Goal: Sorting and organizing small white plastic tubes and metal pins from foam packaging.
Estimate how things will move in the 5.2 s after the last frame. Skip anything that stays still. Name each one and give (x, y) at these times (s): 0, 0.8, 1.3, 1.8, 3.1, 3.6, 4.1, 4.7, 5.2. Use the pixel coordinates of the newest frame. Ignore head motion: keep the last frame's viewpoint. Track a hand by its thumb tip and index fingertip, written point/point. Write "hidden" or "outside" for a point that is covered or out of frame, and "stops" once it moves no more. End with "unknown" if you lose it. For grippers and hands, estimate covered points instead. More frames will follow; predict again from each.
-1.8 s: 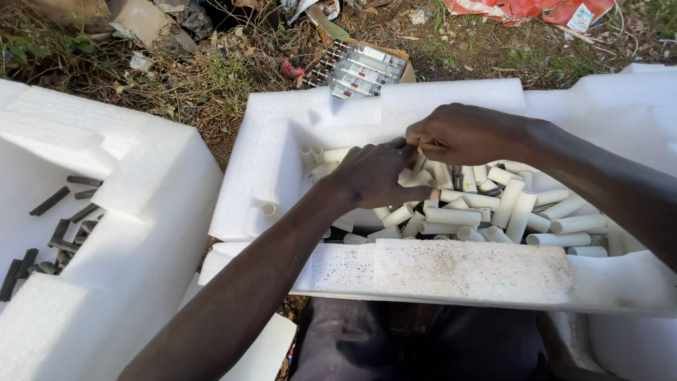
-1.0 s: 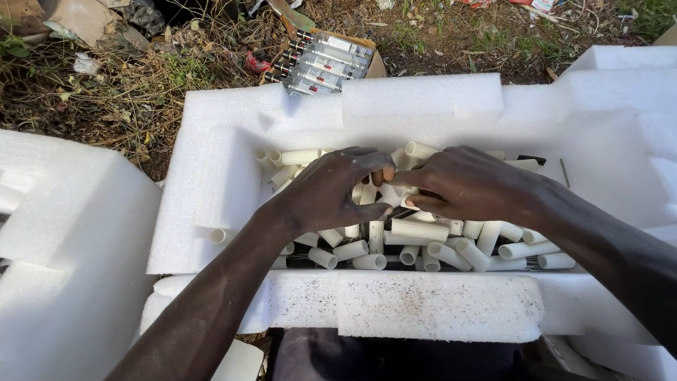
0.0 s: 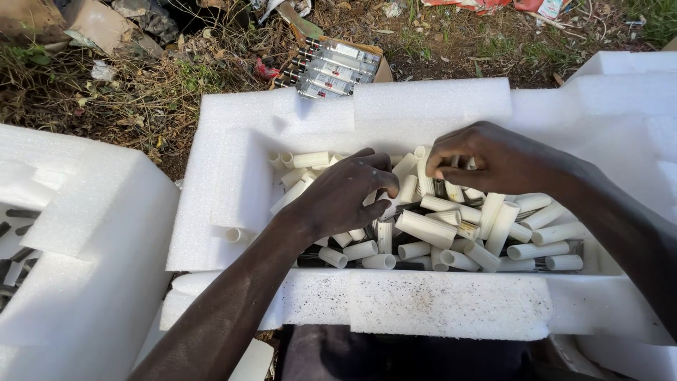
bunch of short black tubes: hidden hidden hidden (425, 159) hidden (457, 168) (451, 187) (457, 167) hidden
small handful of black tubes: hidden hidden hidden hidden (392, 192) hidden hidden hidden (368, 163)
left hand: (381, 204)/(391, 202) (413, 226)/(422, 199) (417, 217)/(404, 212) (407, 191)/(404, 153) (381, 192)/(374, 199) (379, 189)/(396, 183) (403, 152)/(374, 172) (388, 206)/(377, 200) (378, 141)/(382, 147)
right hand: (434, 176)/(428, 180) (469, 179)/(469, 166) (432, 170)/(450, 184) (437, 176)/(431, 176) (470, 186)/(458, 185) (439, 165)/(456, 185) (433, 208)/(416, 206) (446, 155)/(427, 164) (408, 217)/(406, 216)

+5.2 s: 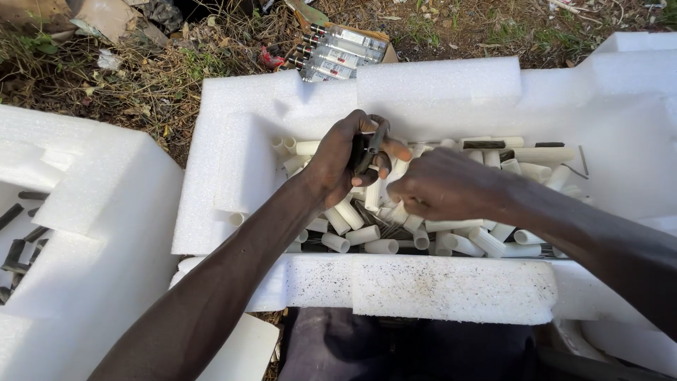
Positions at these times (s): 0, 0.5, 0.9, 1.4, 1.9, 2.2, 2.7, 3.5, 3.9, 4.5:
bunch of short black tubes: hidden hidden hidden (423, 172) (424, 187) (425, 183) (447, 134) (467, 119) (477, 146) (502, 128)
small handful of black tubes: (370, 148) (362, 151) hidden hidden hidden (356, 147) (334, 144) (378, 163) (388, 140) (393, 159)
short white plastic tube: hidden hidden hidden hidden (379, 140) (373, 126) (349, 128) hidden hidden hidden
left hand: (380, 126)/(385, 132) (386, 127)/(385, 149) (330, 193)/(340, 189) (366, 193)/(354, 189) (372, 134)/(383, 131) (364, 120)/(377, 114) (341, 91)/(365, 115) (380, 172)/(385, 151) (384, 152)/(372, 162) (408, 174)/(409, 152)
right hand: (410, 204)/(408, 203) (382, 221)/(351, 209) (383, 215)/(377, 207) (393, 148)/(389, 176) (381, 168)/(375, 183) (385, 156)/(389, 181) (429, 97)/(406, 123) (438, 141)/(416, 140) (482, 162)/(508, 156) (462, 124)/(479, 138)

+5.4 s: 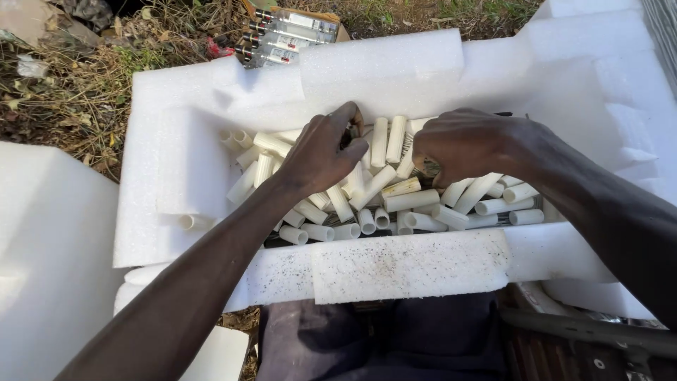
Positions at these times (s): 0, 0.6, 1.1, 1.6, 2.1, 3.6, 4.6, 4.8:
bunch of short black tubes: (428, 167) (439, 92) (451, 94) (403, 182) (446, 94) (395, 151) outside outside
small handful of black tubes: (348, 135) (364, 161) hidden hidden hidden hidden hidden hidden
left hand: (362, 141)/(361, 139) (404, 173)/(392, 177) (386, 173)/(373, 150) (378, 162)/(380, 158) (397, 216)/(408, 198) (398, 104)/(415, 125) outside outside
right hand: (436, 188)/(433, 165) (428, 115)/(438, 131) (425, 94)/(441, 108) (408, 192)/(423, 180) (436, 59)/(415, 83) (405, 53)/(367, 79) (362, 76)/(344, 76) (365, 80)/(345, 77)

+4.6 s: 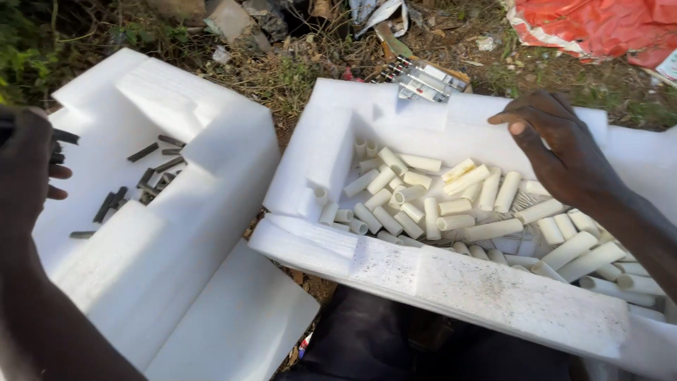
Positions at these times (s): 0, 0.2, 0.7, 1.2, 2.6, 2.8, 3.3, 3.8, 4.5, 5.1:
bunch of short black tubes: (53, 146) (167, 177) stops
bunch of white plastic tubes: hidden hidden hidden hidden hidden hidden hidden hidden (492, 177) (499, 196)
left hand: (35, 117)/(54, 141) (56, 136)/(31, 143) unknown
right hand: (515, 126)/(493, 123) (516, 130)/(493, 124) (505, 144)/(494, 125) (504, 265)/(468, 232) (408, 248)/(362, 224) (394, 219)/(379, 210) (450, 189)/(423, 178) (442, 190)/(404, 188) (514, 187)/(499, 181) (488, 209)/(487, 199)

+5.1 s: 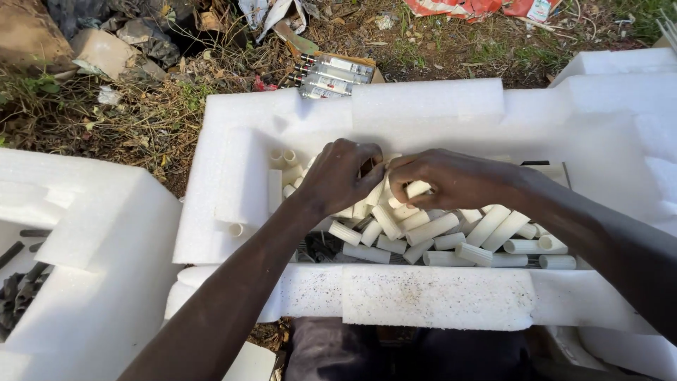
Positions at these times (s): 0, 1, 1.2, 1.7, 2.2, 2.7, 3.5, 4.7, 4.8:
bunch of white plastic tubes: (410, 192) (411, 175) (406, 186) (422, 194) (434, 194) (421, 227) (412, 228) (450, 175) (451, 171)
handful of white plastic tubes: hidden hidden hidden hidden (386, 213) (391, 209) (383, 213) (406, 197) (409, 195)
left hand: (387, 167)/(380, 173) (390, 191)/(392, 175) (386, 175)/(396, 161) (397, 168)/(403, 162) (384, 229)/(407, 208) (387, 222)/(405, 209) (383, 228)/(390, 212) (416, 210)/(406, 190) (413, 206)/(412, 184)
right hand: (405, 207)/(401, 198) (409, 187)/(404, 162) (409, 196)/(405, 171) (418, 213)/(417, 186) (435, 213)/(426, 203) (431, 253)/(416, 214) (415, 252)/(395, 219) (443, 198)/(435, 191) (443, 195)/(438, 183)

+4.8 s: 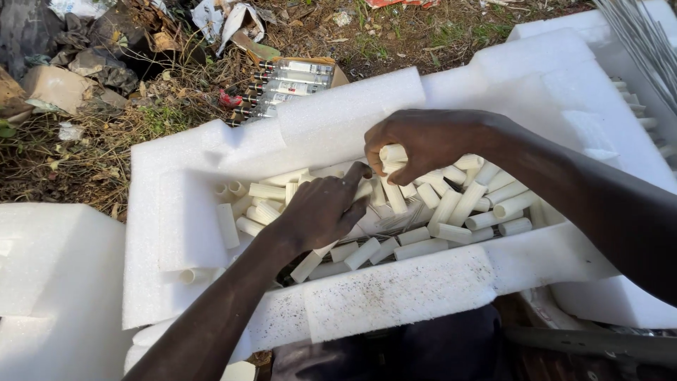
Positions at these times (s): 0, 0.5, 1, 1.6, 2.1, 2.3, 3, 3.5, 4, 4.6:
bunch of white plastic tubes: (394, 162) (417, 148) (408, 155) (409, 152) outside outside hidden hidden hidden hidden
handful of white plastic tubes: (362, 190) (396, 171) (388, 166) (386, 165) (417, 175) (426, 175) (491, 140) (588, 96) (604, 117) outside
left hand: (367, 200)/(365, 179) (413, 190)/(372, 180) (406, 186)/(399, 172) (398, 169)/(406, 166) (427, 179)/(430, 186) (434, 183)/(432, 189) (497, 150)/(518, 134) (583, 119)/(596, 84) (591, 156)/(614, 73) (514, 137)/(517, 96)
right hand: (389, 186)/(384, 175) (410, 167)/(420, 151) (406, 175)/(417, 157) (407, 172)/(419, 148) outside (669, 190)/outside outside (566, 95)/(537, 73) (579, 94)/(558, 81) (669, 122)/(672, 122)

